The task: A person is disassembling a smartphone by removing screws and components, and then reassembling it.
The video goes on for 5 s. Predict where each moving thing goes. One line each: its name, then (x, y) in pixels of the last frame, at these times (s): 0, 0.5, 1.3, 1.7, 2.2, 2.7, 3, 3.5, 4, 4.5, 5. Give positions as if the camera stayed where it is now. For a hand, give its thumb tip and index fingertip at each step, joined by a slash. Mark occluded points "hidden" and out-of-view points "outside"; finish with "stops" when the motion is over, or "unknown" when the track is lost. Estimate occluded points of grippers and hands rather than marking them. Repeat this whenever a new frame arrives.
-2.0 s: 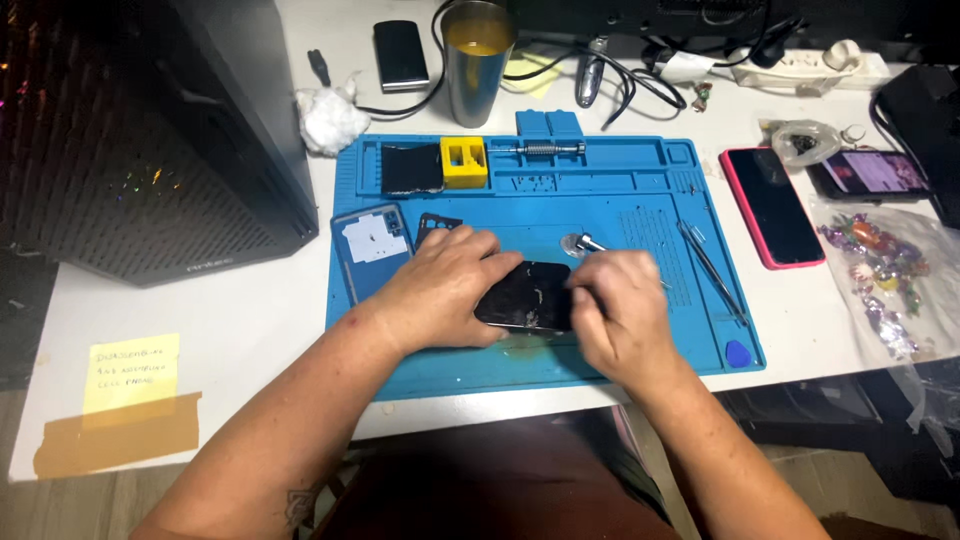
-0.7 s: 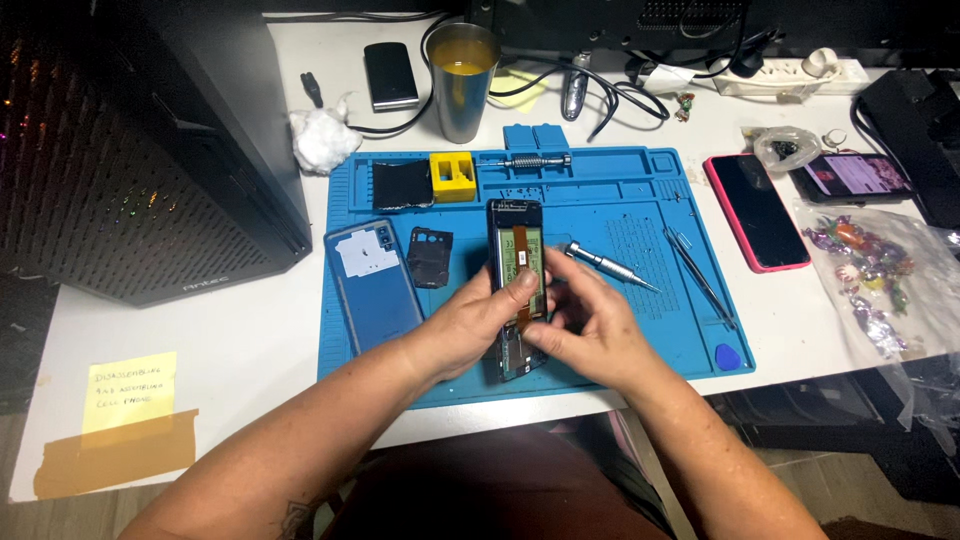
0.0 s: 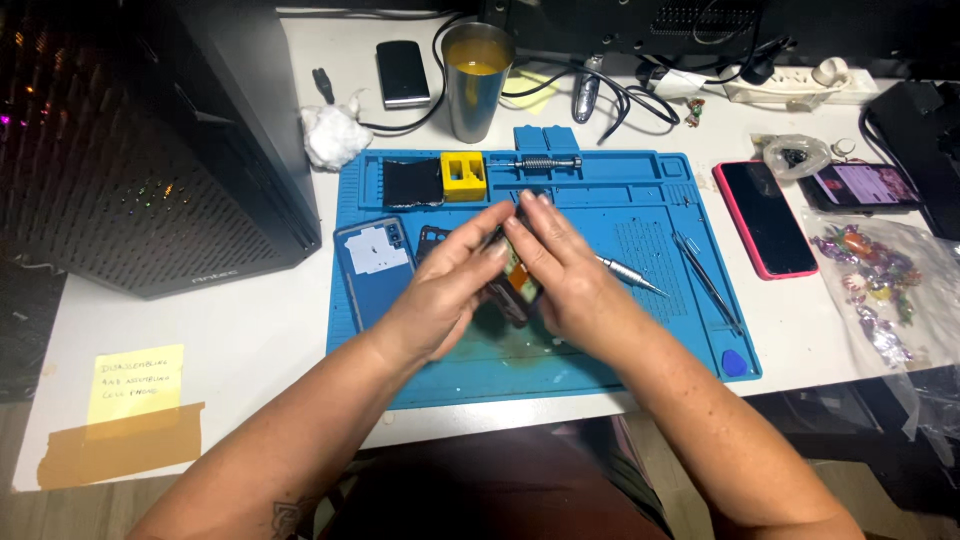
left hand: (502, 246)/(506, 206) (505, 343)/(515, 274) (494, 335)/(497, 342) (497, 329)/(502, 342) (504, 335)/(514, 334) (504, 333)/(507, 339) (502, 333)/(504, 342) (516, 338)/(510, 340) (519, 344)/(510, 343) (514, 344)/(509, 344) (522, 346)/(512, 344)
right hand: (543, 275)/(507, 217) (549, 273)/(515, 251) (548, 348)/(541, 320) (547, 342)/(542, 321) (551, 344)/(544, 319) (554, 343)/(542, 320) (577, 339)/(552, 326) (564, 347)/(545, 327) (567, 347)/(539, 313) (575, 344)/(549, 318) (571, 346)/(546, 326)

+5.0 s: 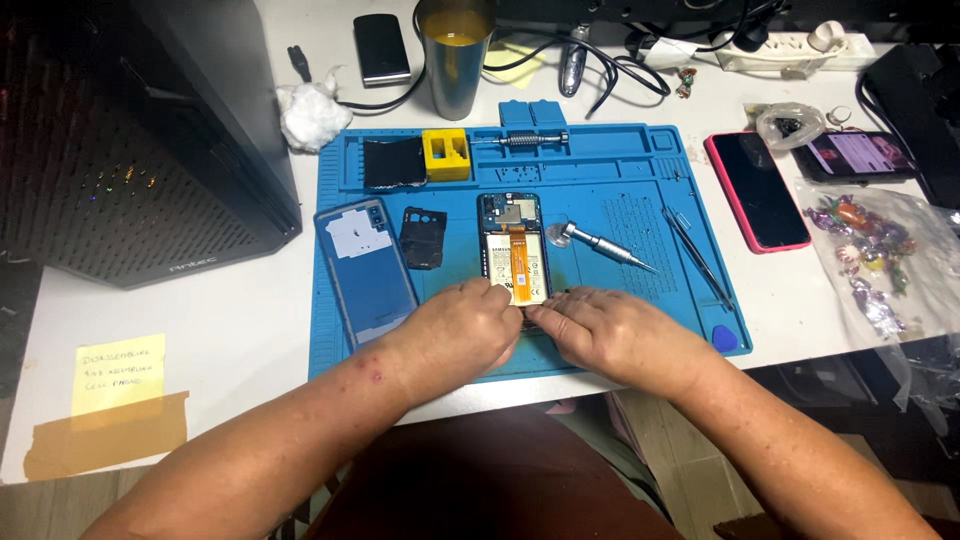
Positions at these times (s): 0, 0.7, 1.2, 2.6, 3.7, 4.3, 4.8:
thin silvery pry pick: (558, 234) (558, 234) (558, 234) (558, 234) hidden hidden (571, 324)
narrow black speaker cover: hidden (538, 316) (539, 317) (527, 321) (516, 321) (530, 318) (539, 316)
left hand: (507, 329)/(497, 327) (515, 331)/(499, 332) (518, 331)/(507, 325) (523, 331)/(521, 313) (474, 280)/(485, 267) (508, 331)/(512, 311) (523, 328)/(520, 306)
right hand: (557, 327)/(530, 307) (574, 314)/(571, 277) (567, 310)/(568, 283) (730, 313)/(734, 297) (566, 245)/(562, 235) (583, 287)/(573, 278) (579, 318)/(569, 304)

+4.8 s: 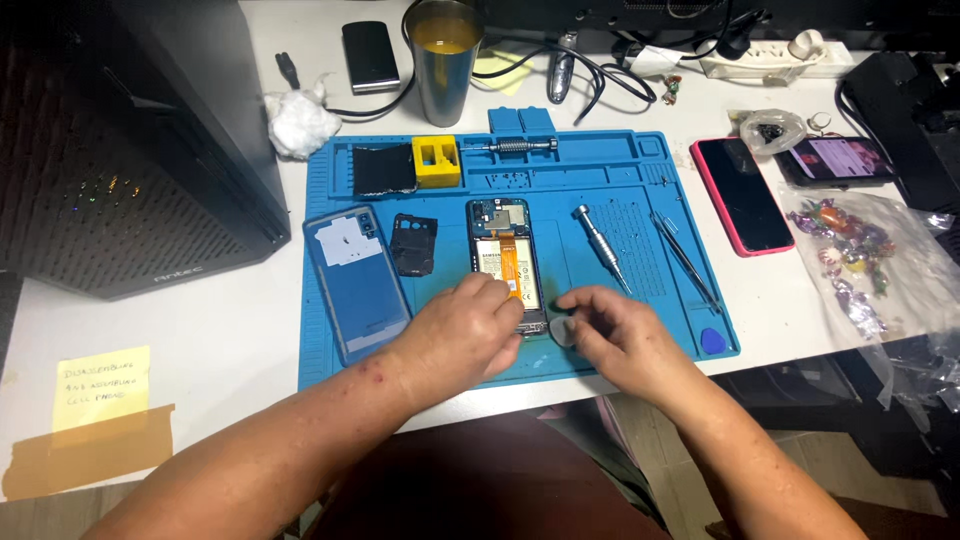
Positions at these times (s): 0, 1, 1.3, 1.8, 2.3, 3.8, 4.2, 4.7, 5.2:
thin silvery pry pick: (562, 330) (552, 311) (543, 314) (533, 318) (530, 319) hidden hidden (566, 303) (566, 303)
narrow black speaker cover: (531, 322) (512, 317) (506, 315) (496, 309) (496, 309) (517, 302) (556, 276) (635, 228) (627, 232)
left hand: (515, 335)/(512, 312) (513, 322)/(538, 277) (505, 329)/(536, 271) (504, 329)/(543, 273) (506, 329)/(543, 272) (504, 325)/(515, 290) (514, 325)/(533, 261) (501, 325)/(520, 273) (500, 326)/(519, 277)
right hand: (571, 323)/(561, 310) (555, 309)/(545, 287) (545, 313)/(537, 291) (533, 320)/(529, 290) (532, 320)/(530, 294) (539, 301)/(537, 273) (570, 286)/(575, 253) (660, 241)/(657, 231) (656, 248)/(652, 239)

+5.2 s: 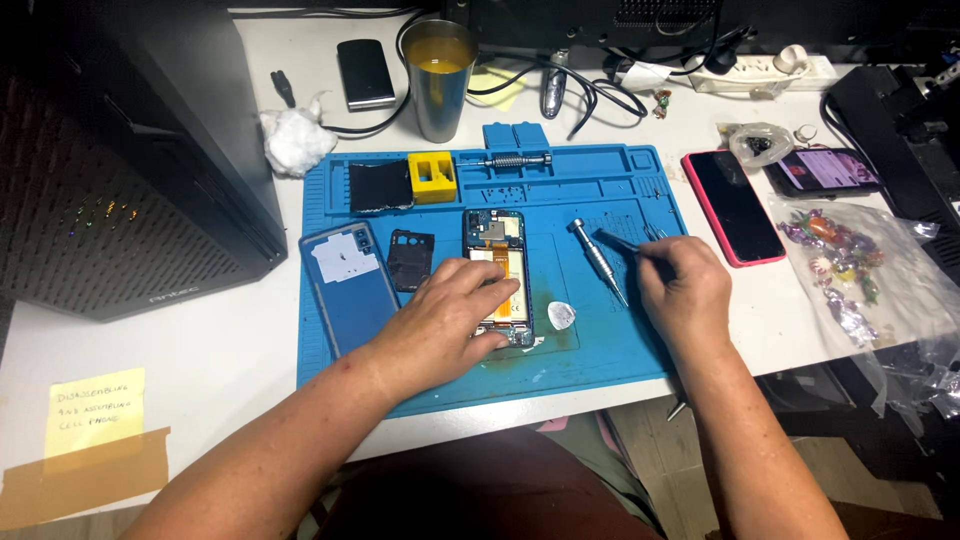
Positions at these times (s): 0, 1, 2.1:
narrow black speaker cover: (619, 243) (443, 265) (441, 280)
left hand: (496, 339)/(514, 290) (399, 236)/(403, 230) (385, 256)/(394, 226)
right hand: (648, 258)/(644, 249) (464, 282)/(451, 268) (483, 243)/(474, 208)

